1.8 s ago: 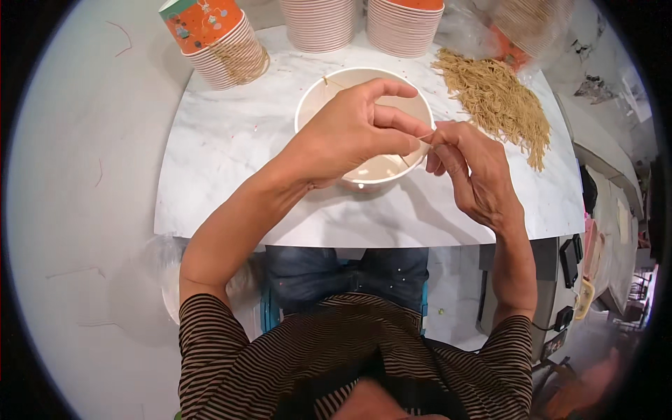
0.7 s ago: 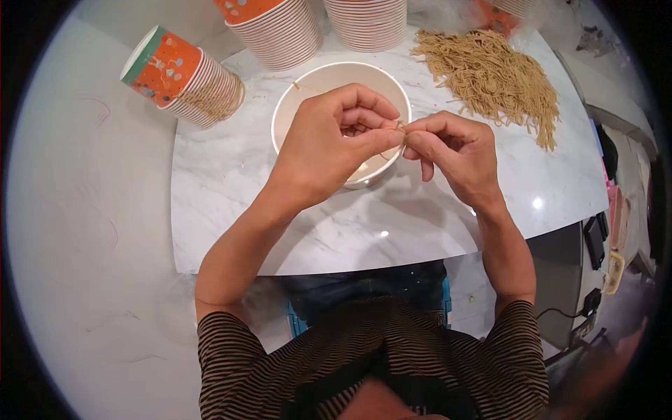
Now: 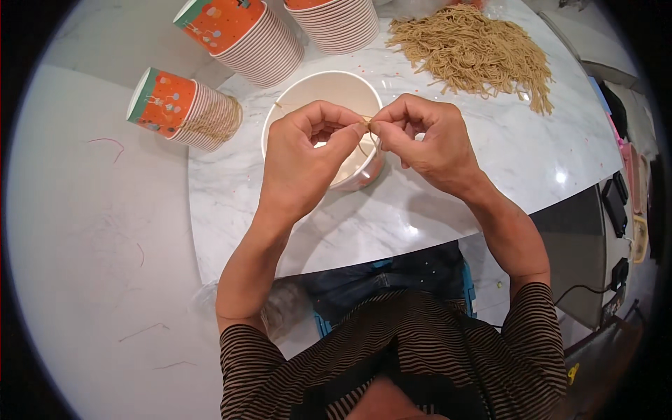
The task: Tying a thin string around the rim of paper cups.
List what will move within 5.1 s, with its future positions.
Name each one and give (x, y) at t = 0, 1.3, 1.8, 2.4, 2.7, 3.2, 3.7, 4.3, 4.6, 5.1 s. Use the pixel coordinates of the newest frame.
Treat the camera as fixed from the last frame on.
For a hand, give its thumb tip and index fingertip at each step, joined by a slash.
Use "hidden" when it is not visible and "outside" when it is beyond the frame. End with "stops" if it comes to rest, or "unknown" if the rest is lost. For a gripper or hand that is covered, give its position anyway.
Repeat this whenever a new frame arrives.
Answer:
left hand: (359, 127)/(358, 124) (358, 135)/(355, 127) (358, 141)/(360, 136) (355, 132)/(347, 120) (354, 134)/(355, 123) (360, 142)/(362, 138) (356, 135)/(363, 133) (354, 129)/(362, 128) (359, 129)/(362, 129) (366, 131)/(369, 136)
right hand: (379, 128)/(378, 131) (370, 143)/(375, 133) (375, 139)/(376, 130) (372, 139)/(378, 129) (372, 139)/(378, 130) (378, 135)/(378, 129) (375, 133)/(377, 130) (373, 140)/(372, 136) (378, 136)/(378, 136) (386, 117)/(380, 137)

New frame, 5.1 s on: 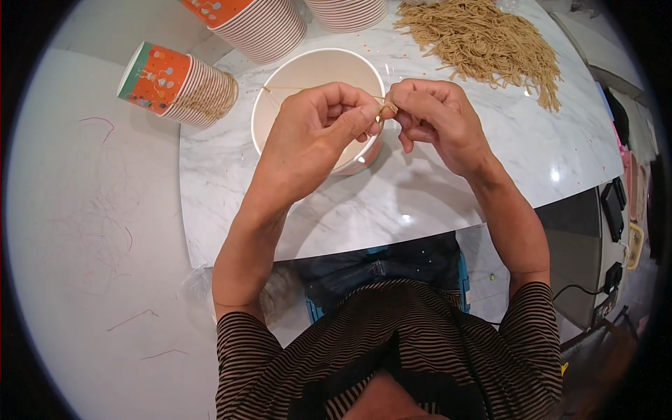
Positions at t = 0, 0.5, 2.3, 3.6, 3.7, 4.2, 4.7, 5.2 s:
orange paper cup with green base: (318, 112) (319, 113) (336, 83) (344, 84) (347, 84) (351, 75) (348, 76) (331, 73)
thin tan string: (382, 107) (380, 108) (396, 88) (414, 81) (415, 79) (425, 81) (435, 60) (418, 118)
left hand: (375, 109)/(376, 115) (365, 110)/(369, 110) (362, 105)/(361, 103) (362, 111)/(362, 107) (372, 111)/(371, 101) (409, 105)/(401, 104) (377, 118)/(375, 114) (361, 110)/(357, 94)
right hand: (397, 95)/(387, 116) (390, 104)/(382, 110) (411, 82)/(395, 85) (421, 83)/(416, 89) (422, 78)/(419, 84) (432, 79)/(428, 85) (450, 49)/(442, 55) (427, 125)/(421, 117)

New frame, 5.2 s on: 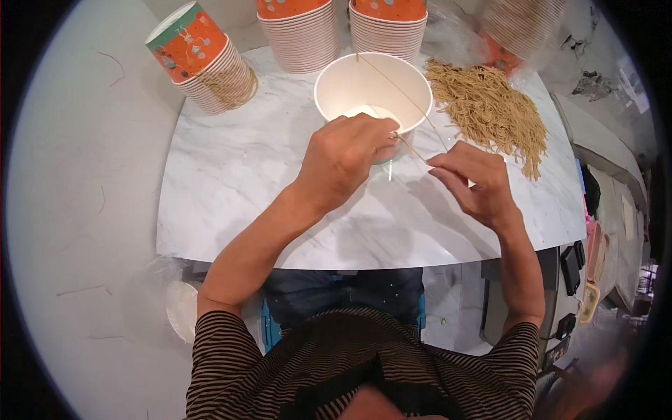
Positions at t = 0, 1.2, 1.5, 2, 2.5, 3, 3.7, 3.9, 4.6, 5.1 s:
orange paper cup with green base: (374, 105) (389, 114) (376, 116) (370, 158) (364, 118) (266, 24) (171, 29) (171, 38) (184, 37) (186, 44)
thin tan string: (433, 165) (433, 146) (417, 142) (409, 142) hidden hidden hidden hidden (236, 18) (236, 25)
left hand: (388, 145)/(393, 131) (388, 149)/(391, 141) (363, 127)/(364, 116) (325, 120)/(332, 106) (219, 100)/(198, 86) (212, 94)/(198, 74) (217, 93)/(197, 75) (214, 94)/(196, 77) (204, 96)/(182, 69) (205, 97)/(189, 72)
right hand: (438, 172)/(436, 164) (439, 151)/(440, 145) (420, 169)/(430, 146) (434, 162)/(439, 156) (429, 98)/(425, 86) outside outside outside outside outside

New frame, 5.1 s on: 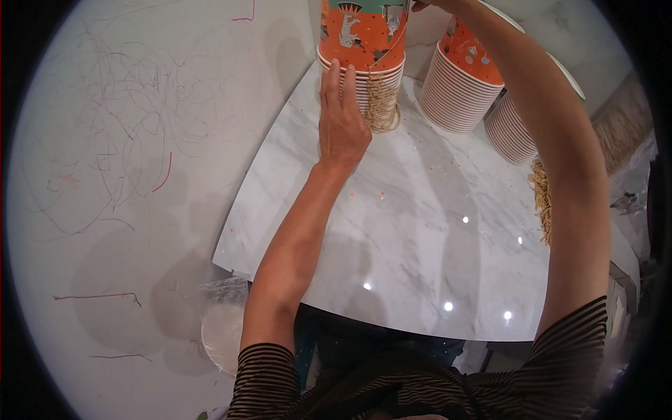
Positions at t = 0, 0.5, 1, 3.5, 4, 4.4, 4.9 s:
thin tan string: (398, 41) (395, 66) (392, 88) hidden hidden hidden hidden
left hand: (350, 105)/(350, 66) (347, 107)/(348, 70) (346, 109)/(340, 72) (489, 236)/(488, 237) (490, 236)/(489, 237) (491, 237)/(490, 237) (492, 231)/(491, 231)
right hand: outside (410, 0)/(407, 16) (407, 95)/(405, 105) unknown

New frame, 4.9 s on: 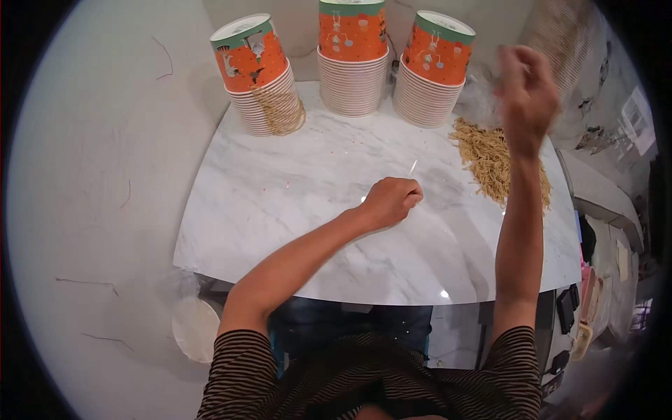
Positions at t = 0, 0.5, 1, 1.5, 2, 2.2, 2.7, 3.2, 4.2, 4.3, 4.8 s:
orange paper cup with green base: (439, 48) (442, 50) (443, 50) (442, 48) (497, 2) (504, 25) (437, 142) (392, 180) (401, 165) stops
left hand: (417, 196)/(417, 197) (429, 122)/(438, 110) (433, 114)/(440, 92) (434, 113)/(439, 93) (434, 111)/(440, 97) (456, 112)/(442, 76) (404, 169)/(411, 166) (369, 206)/(368, 176) (411, 267)/(427, 266) (412, 266)/(426, 266) (407, 261)/(424, 258)
right hand: (510, 59)/(510, 51) (455, 33)/(458, 28) (455, 32)/(457, 31) (458, 29)/(459, 29) outside (565, 51)/(558, 53) (458, 176)/(447, 183) (432, 207)/(428, 209) (490, 170)/(489, 166) (500, 160)/(501, 157) (495, 156)/(496, 155)

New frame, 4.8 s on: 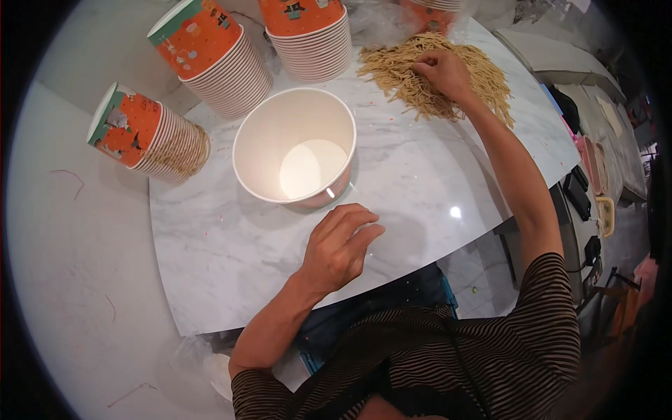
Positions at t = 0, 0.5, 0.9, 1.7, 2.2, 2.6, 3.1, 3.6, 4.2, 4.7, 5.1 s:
thin tan string: hidden hidden hidden (413, 111) (421, 116) (423, 113) (428, 111) (452, 104) (432, 114) (444, 121) (419, 210)
left hand: (362, 237)/(376, 228) (358, 228)/(371, 223) (357, 228)/(371, 221) (428, 159)/(428, 159) (418, 108)/(417, 108) (421, 107)/(416, 107) (423, 108)/(415, 105) (423, 111)/(396, 98) (432, 122)/(431, 117) (432, 143)/(431, 149) (388, 266)/(386, 272)
right hand: (416, 68)/(417, 65) (412, 71)/(418, 70) (412, 65)/(414, 65) (426, 110)/(422, 109) (432, 121)/(426, 123) (432, 119)/(428, 124) (438, 109)/(432, 117) (462, 92)/(454, 91) (438, 121)/(429, 117) (448, 88)/(435, 70) (448, 92)/(436, 72)

